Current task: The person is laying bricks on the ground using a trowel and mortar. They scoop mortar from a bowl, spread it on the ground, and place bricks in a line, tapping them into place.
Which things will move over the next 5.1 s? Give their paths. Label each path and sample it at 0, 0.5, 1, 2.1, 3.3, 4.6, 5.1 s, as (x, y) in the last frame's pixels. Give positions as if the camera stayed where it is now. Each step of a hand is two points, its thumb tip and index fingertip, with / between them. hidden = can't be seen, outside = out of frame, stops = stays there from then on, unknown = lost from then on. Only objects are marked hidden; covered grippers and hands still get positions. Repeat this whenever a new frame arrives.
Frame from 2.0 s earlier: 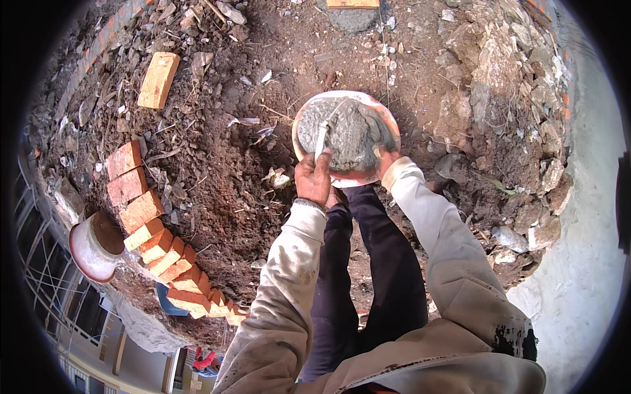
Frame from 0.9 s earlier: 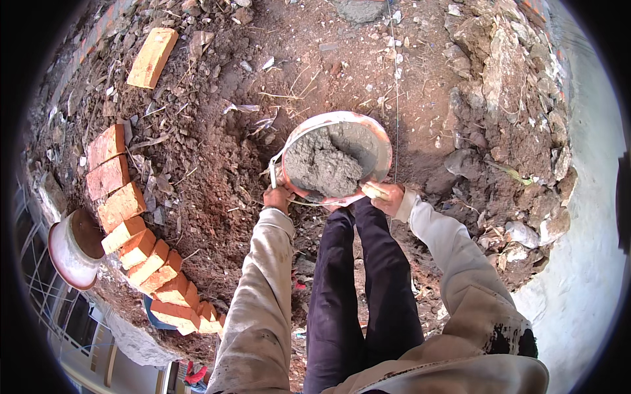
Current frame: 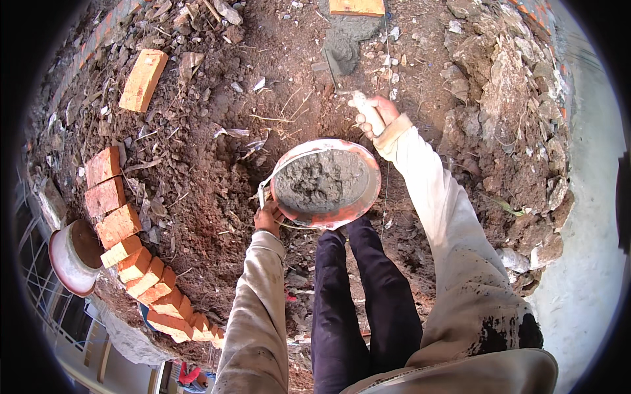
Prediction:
orange mortar bucket: (325, 184) (334, 179) (339, 179) (327, 184) stops
steel trowel with wooden handle: (349, 87) (357, 166) (353, 199) (384, 85) (378, 184) (350, 213) (357, 109)
left hand: (268, 201)/(273, 199) (274, 198)/(282, 196) (286, 199)/(293, 199) (265, 202)/(273, 203) (263, 197)/(280, 195) (269, 202)/(283, 202) (265, 200)/(275, 201)
right hand: (368, 102)/(355, 105) (372, 189)/(365, 168) (365, 217)/(358, 200) (392, 117)/(396, 100) (412, 219)/(407, 195) (380, 244)/(373, 221) (382, 118)/(369, 126)

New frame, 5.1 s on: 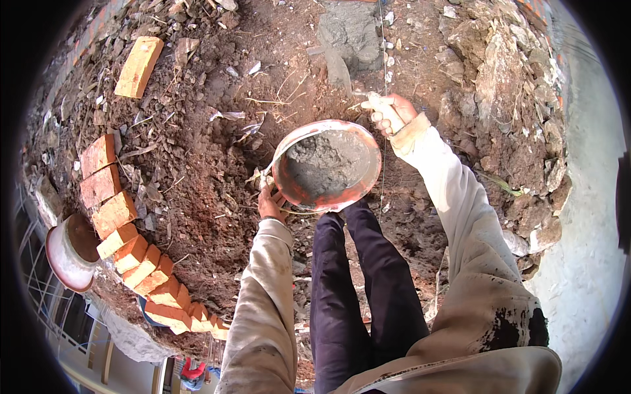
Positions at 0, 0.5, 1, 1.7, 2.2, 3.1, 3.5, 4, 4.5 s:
steel trowel with wooden handle: (353, 89) (346, 144) (358, 173) (340, 200) (374, 103) (372, 83) (374, 99) (396, 89) (398, 132)
left hand: (262, 184)/(272, 184) (271, 174)/(285, 178) (269, 178)/(283, 179) (268, 187)/(284, 188) (266, 193)/(275, 191) (264, 191)/(271, 193) (266, 191)/(267, 195) (266, 193)/(263, 197) (260, 180)/(267, 183)
right hand: (378, 97)/(365, 105) (370, 175)/(362, 151) (368, 196)/(365, 178) (369, 225)/(359, 202) (389, 112)/(379, 111) (375, 106)/(386, 105) (374, 122)/(384, 120) (411, 96)/(403, 101) (415, 176)/(421, 162)

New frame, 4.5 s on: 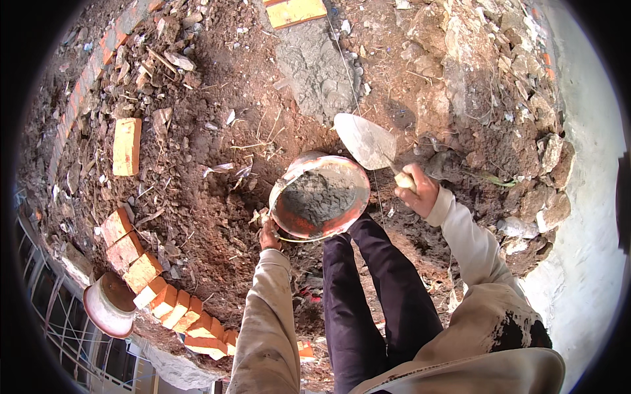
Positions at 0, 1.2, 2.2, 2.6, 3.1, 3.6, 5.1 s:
steel trowel with wooden handle: (375, 150) (367, 153) (356, 31) (334, 71) (334, 90) (328, 86) (400, 82)
yellow-orange brick: (126, 146) (126, 146) (126, 146) (126, 146) (126, 146) (128, 145) (303, 35)
left hand: (263, 215)/(271, 215) (279, 246)/(270, 225) (274, 235)/(271, 234) (284, 234)/(271, 238) (272, 241)/(262, 238) (138, 156)/(113, 159) (302, 50)/(291, 21)
right hand: (399, 191)/(403, 173) (393, 191)/(388, 174) (362, 39)/(359, 41) (344, 95)/(348, 92) (343, 109)/(351, 100) (352, 120)/(355, 103) (405, 126)/(407, 112)

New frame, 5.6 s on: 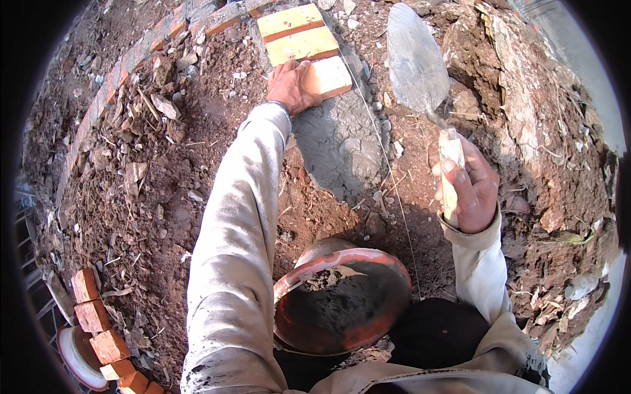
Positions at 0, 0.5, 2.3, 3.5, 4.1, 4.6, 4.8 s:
steel trowel with wooden handle: (429, 94) (434, 69) (355, 93) (339, 91) (369, 97) (339, 109) (354, 111)
left hand: (315, 99)/(306, 62) (322, 99)/(307, 61) (307, 86)/(276, 94) (310, 83)/(280, 89) (125, 148)/(109, 129) (94, 296)/(76, 293) (92, 277)/(69, 271)
right hand: (449, 166)/(446, 137) (436, 156)/(449, 117) (375, 134)/(380, 105) (368, 133)/(370, 109) (398, 159)/(392, 126) (385, 189)/(381, 140) (396, 190)/(387, 144)

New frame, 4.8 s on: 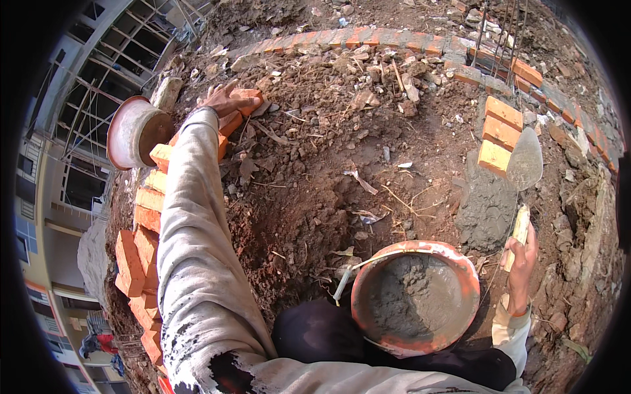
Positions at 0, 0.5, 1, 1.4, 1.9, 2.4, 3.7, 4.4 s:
steel trowel with wooden handle: (523, 182) (524, 196) (535, 191) (547, 193) (559, 207) (554, 212) (521, 202) (518, 201)
reddish clay brick: (246, 99) (244, 102) (245, 73) (275, 1) (497, 191) stops
left hand: (253, 106)/(230, 84) (248, 114)/(254, 93) (240, 83)/(240, 55) outside (487, 205)/(494, 173) (493, 204)/(500, 174) (485, 191)/(483, 176) (485, 191)/(485, 178)
right hand: (516, 239)/(523, 215) (516, 256)/(526, 234) (525, 251)/(538, 226) (534, 252)/(544, 229) (541, 264)/(551, 242) (537, 265)/(548, 245) (515, 251)/(531, 230) (514, 241)/(525, 223)

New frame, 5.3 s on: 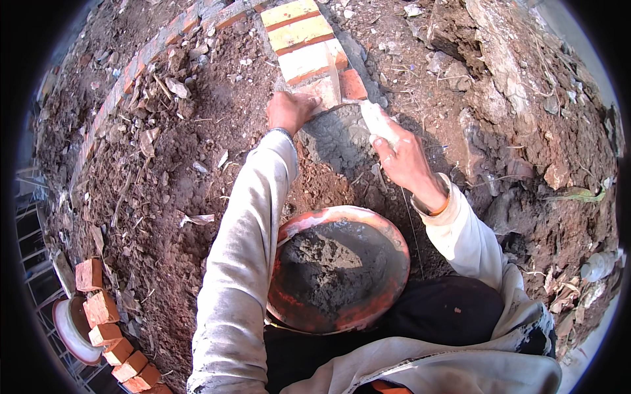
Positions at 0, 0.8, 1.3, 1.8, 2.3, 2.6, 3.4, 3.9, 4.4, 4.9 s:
steel trowel with wooden handle: (341, 95) (351, 66) (337, 61) (336, 63) (346, 79) (347, 80) (377, 140) (368, 152) (366, 126) (380, 145)
reddish clay brick: (89, 274) (89, 274) (89, 274) (89, 274) (89, 274) (96, 265) (62, 223) (167, 186) (207, 218) (241, 218)
left hand: (315, 102)/(304, 103) (170, 134)/(173, 136) (286, 78)/(288, 77) (290, 78)/(293, 72) (95, 205)/(82, 205) (80, 262)/(81, 270) (46, 230)/(36, 217) (157, 193)/(136, 144) (194, 225)/(178, 190) (204, 213)/(194, 198)
right hand: (380, 139)/(377, 114) (392, 121)/(392, 89) (368, 107)/(370, 79) (372, 105)/(370, 79) (403, 144)/(391, 106) (407, 154)/(391, 109) (435, 171)/(427, 138) (425, 160)/(404, 142) (420, 143)/(406, 130) (421, 163)/(412, 157)

